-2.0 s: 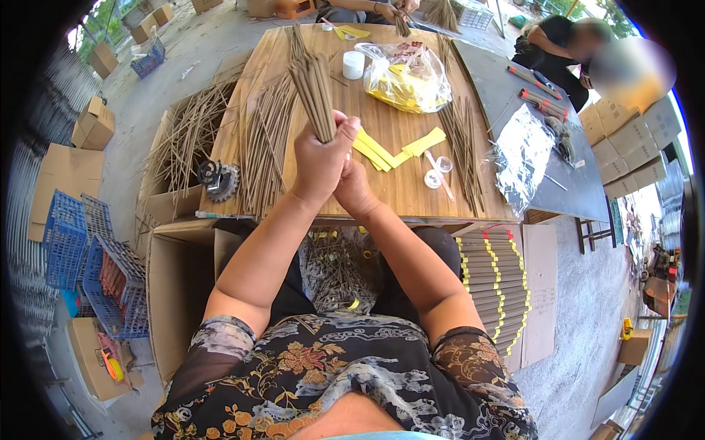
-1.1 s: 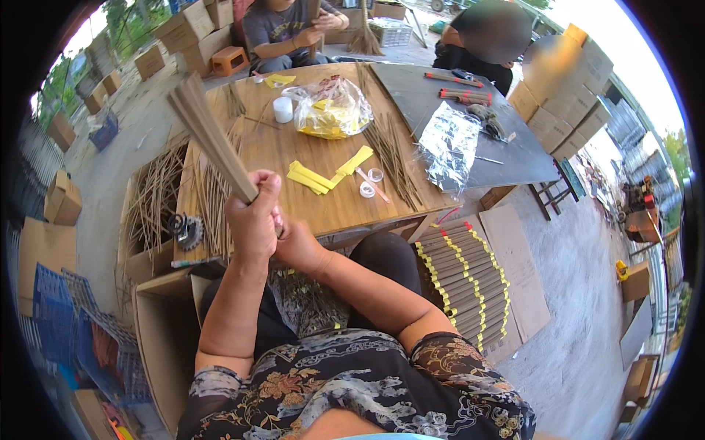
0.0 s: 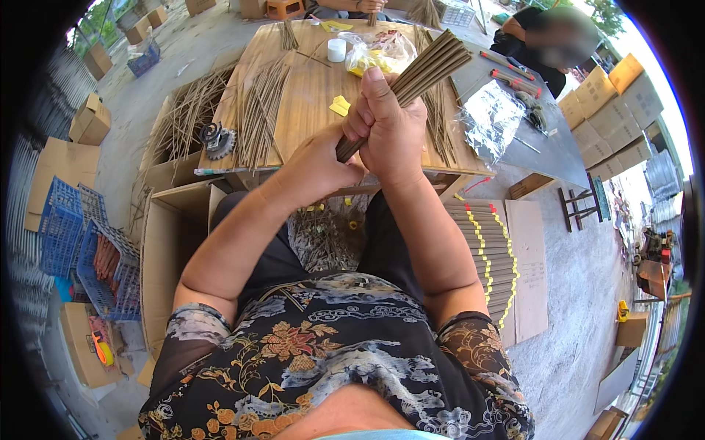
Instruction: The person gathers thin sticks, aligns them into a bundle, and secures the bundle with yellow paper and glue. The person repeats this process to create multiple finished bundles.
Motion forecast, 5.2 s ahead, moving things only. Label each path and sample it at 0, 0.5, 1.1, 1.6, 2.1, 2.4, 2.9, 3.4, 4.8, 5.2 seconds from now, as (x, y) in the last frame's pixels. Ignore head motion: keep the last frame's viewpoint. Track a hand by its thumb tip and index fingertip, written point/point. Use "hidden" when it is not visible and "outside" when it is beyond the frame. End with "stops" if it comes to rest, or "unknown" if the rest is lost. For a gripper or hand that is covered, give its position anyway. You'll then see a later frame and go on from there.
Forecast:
bundle of thin brown sticks: (348, 148) (352, 153) (351, 142) (353, 144) (346, 152) (340, 153) (338, 159) (326, 163) (308, 136) (283, 129)
left hand: (364, 164)/(361, 149) (365, 172)/(362, 166) (365, 164)/(359, 157) (364, 163)/(363, 155) (361, 167)/(352, 153) (329, 143)/(343, 172) (332, 158)/(336, 179) (321, 151)/(333, 176) (300, 157)/(310, 173) (271, 128)/(289, 140)
right hand: (373, 71)/(372, 96) (374, 74)/(377, 101) (371, 77)/(369, 95) (363, 75)/(364, 91) (376, 76)/(376, 100) (365, 78)/(366, 101) (354, 89)/(358, 116) (341, 90)/(345, 115) (311, 85)/(301, 100) (349, 123)/(358, 115)

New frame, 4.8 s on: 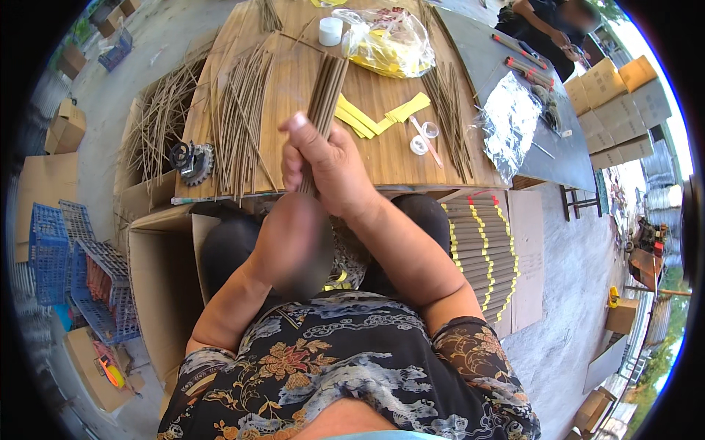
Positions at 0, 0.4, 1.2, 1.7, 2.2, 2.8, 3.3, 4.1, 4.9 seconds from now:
bundle of thin brown sticks: (308, 181) (271, 157) (265, 147) (264, 165) (271, 219) (293, 262) (299, 266) (303, 263) (293, 252)
yellow paper strip: hidden hidden (352, 119) (299, 173) (323, 235) (323, 288) (330, 290) (337, 289) (298, 253)
left hand: (300, 208)/(312, 219) (256, 158)/(281, 171) (248, 149)/(275, 163) (247, 148)/(282, 160) (259, 209)/(296, 215) (279, 254)/(308, 270) (282, 253)/(312, 273) (284, 251)/(324, 279) (279, 246)/(303, 267)
right hand: (308, 112)/(294, 131) (350, 126)/(359, 116) (354, 113)/(358, 114) (318, 188)/(321, 179) (326, 241)/(324, 241) (303, 272)/(311, 268) (305, 273)/(318, 271) (307, 272)/(316, 270) (303, 268)/(312, 258)

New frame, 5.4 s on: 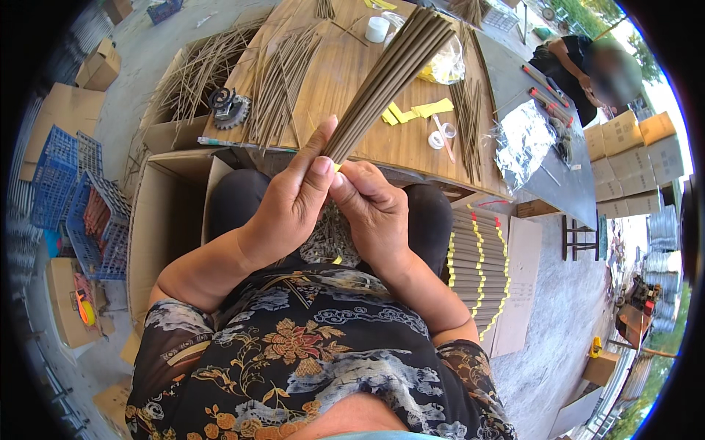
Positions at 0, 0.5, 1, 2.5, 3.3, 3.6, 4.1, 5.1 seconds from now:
bundle of thin brown sticks: (327, 167) (346, 213) (350, 223) (359, 211) (362, 204) (362, 198) (369, 195) (354, 190)
yellow paper strip: (337, 167) (320, 178) (335, 188) (318, 200) (341, 218) (348, 221) (359, 222) (353, 200)
left hand: (325, 168)/(332, 126) (341, 213)/(366, 166) (345, 222)/(346, 157) (346, 211)/(354, 239) (361, 221)/(364, 207) (349, 220)/(360, 191) (342, 222)/(361, 180) (340, 212)/(351, 176)
right hand: (332, 183)/(324, 170) (348, 231)/(343, 226) (359, 254)/(341, 215) (353, 244)/(347, 207) (363, 206)/(366, 197) (366, 197)/(363, 193) (369, 190)/(365, 190) (355, 207)/(355, 194)

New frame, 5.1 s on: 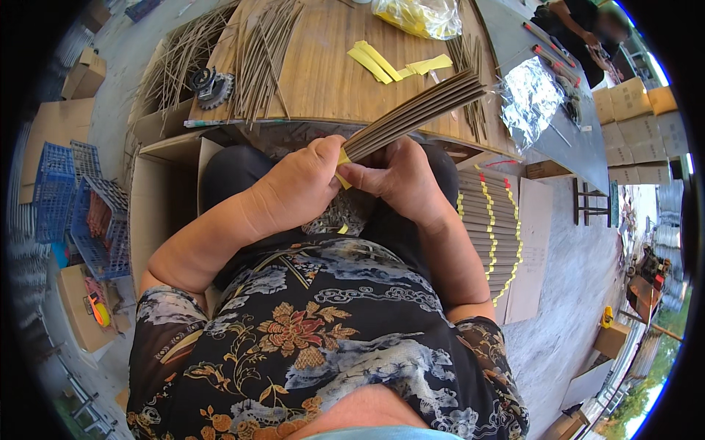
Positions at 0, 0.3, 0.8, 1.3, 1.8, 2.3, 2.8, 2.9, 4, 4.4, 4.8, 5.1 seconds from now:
bundle of thin brown sticks: (345, 154) (343, 160) (341, 164) (343, 167) (348, 156) (355, 158) (360, 141) (355, 145) (354, 156) (359, 154) (313, 98) (310, 99)
yellow paper strip: (344, 165) (341, 167) (333, 163) (338, 182) (332, 158) (346, 174) (351, 165) (345, 159) (341, 166) (349, 166) (314, 105) (314, 107)
left hand: (332, 179)/(341, 139) (336, 184)/(345, 151) (343, 171)/(357, 173) (336, 168)/(355, 184) (351, 168)/(346, 165) (352, 156)/(361, 171) (354, 148)/(353, 158) (347, 139)/(354, 163) (337, 140)/(353, 172) (349, 142)/(361, 160) (301, 89)/(329, 99) (296, 92)/(320, 91)
right hand: (346, 172)/(345, 158) (346, 175)/(348, 160) (343, 187)/(347, 161) (402, 130)/(369, 81) (421, 70)/(409, 105) (413, 57)/(401, 84) (417, 55)/(406, 87) (400, 47)/(393, 78) (400, 48)/(395, 88) (401, 41)/(386, 75) (361, 83)/(339, 57) (325, 117)/(318, 90)

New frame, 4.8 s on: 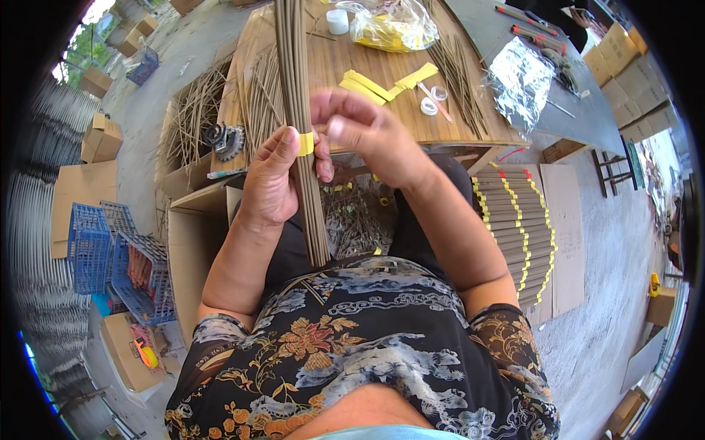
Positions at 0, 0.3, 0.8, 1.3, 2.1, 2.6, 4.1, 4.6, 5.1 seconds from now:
bundle of thin brown sticks: (303, 137) (300, 139) (310, 146) (320, 142) (338, 96) (360, 105) (395, 120) (392, 118) (363, 105)
yellow paper strip: (305, 143) (305, 145) (312, 154) (321, 152) (340, 98) (362, 106) (396, 118) (393, 116) (365, 103)
flat wooden glue spatula: (435, 102) (435, 102) (435, 102) (435, 102) (431, 88) (439, 98) (407, 108) (413, 104) (403, 101)
left hand: (290, 132)/(316, 135) (287, 136)/(308, 130) (296, 145)/(321, 138) (307, 143)/(331, 139) (328, 90)/(348, 95) (354, 97)/(369, 104) (391, 108)/(401, 107) (386, 107)/(397, 110) (353, 95)/(372, 101)
right hand: (334, 116)/(316, 97) (313, 152)/(306, 130) (318, 155)/(307, 139) (325, 150)/(319, 150) (442, 110)/(448, 115) (457, 104)/(456, 107) (422, 112)/(424, 118) (432, 113)/(431, 115) (433, 112)/(428, 113)

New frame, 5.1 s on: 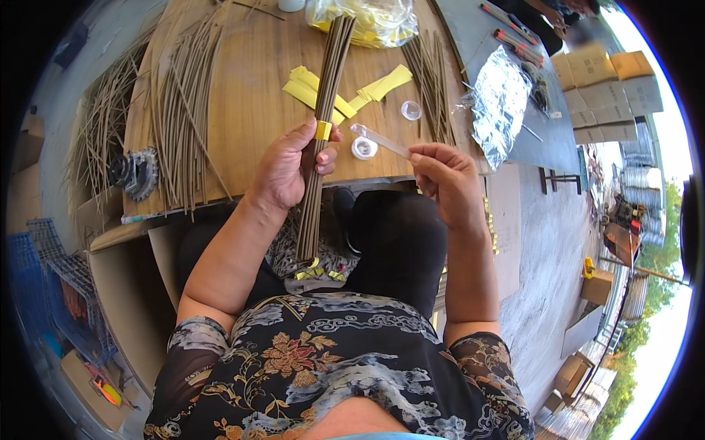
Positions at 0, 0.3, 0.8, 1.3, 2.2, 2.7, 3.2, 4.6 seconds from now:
bundle of thin brown sticks: (321, 132) (303, 134) (285, 133) (279, 132) (275, 130) (276, 134) (275, 132) (290, 141)
yellow paper strip: (323, 130) (305, 131) (287, 131) (281, 129) (274, 128) (274, 131) (277, 131) (293, 141)
flat wooden glue spatula: (382, 141) (335, 143) (318, 137) (299, 144) (291, 147) (303, 145) (311, 151) (359, 142)
left hand: (308, 117)/(333, 126) (289, 119)/(318, 126) (270, 119)/(302, 125) (266, 120)/(296, 125) (263, 121)/(295, 124) (262, 122)/(295, 124) (262, 120)/(296, 127) (273, 132)/(294, 134)
right hand: (415, 157)/(407, 154) (375, 156)/(366, 153) (355, 153)/(351, 145) (344, 173)/(335, 152) (333, 176)/(327, 156) (342, 164)/(335, 156) (350, 162)/(341, 156) (280, 156)/(289, 136)

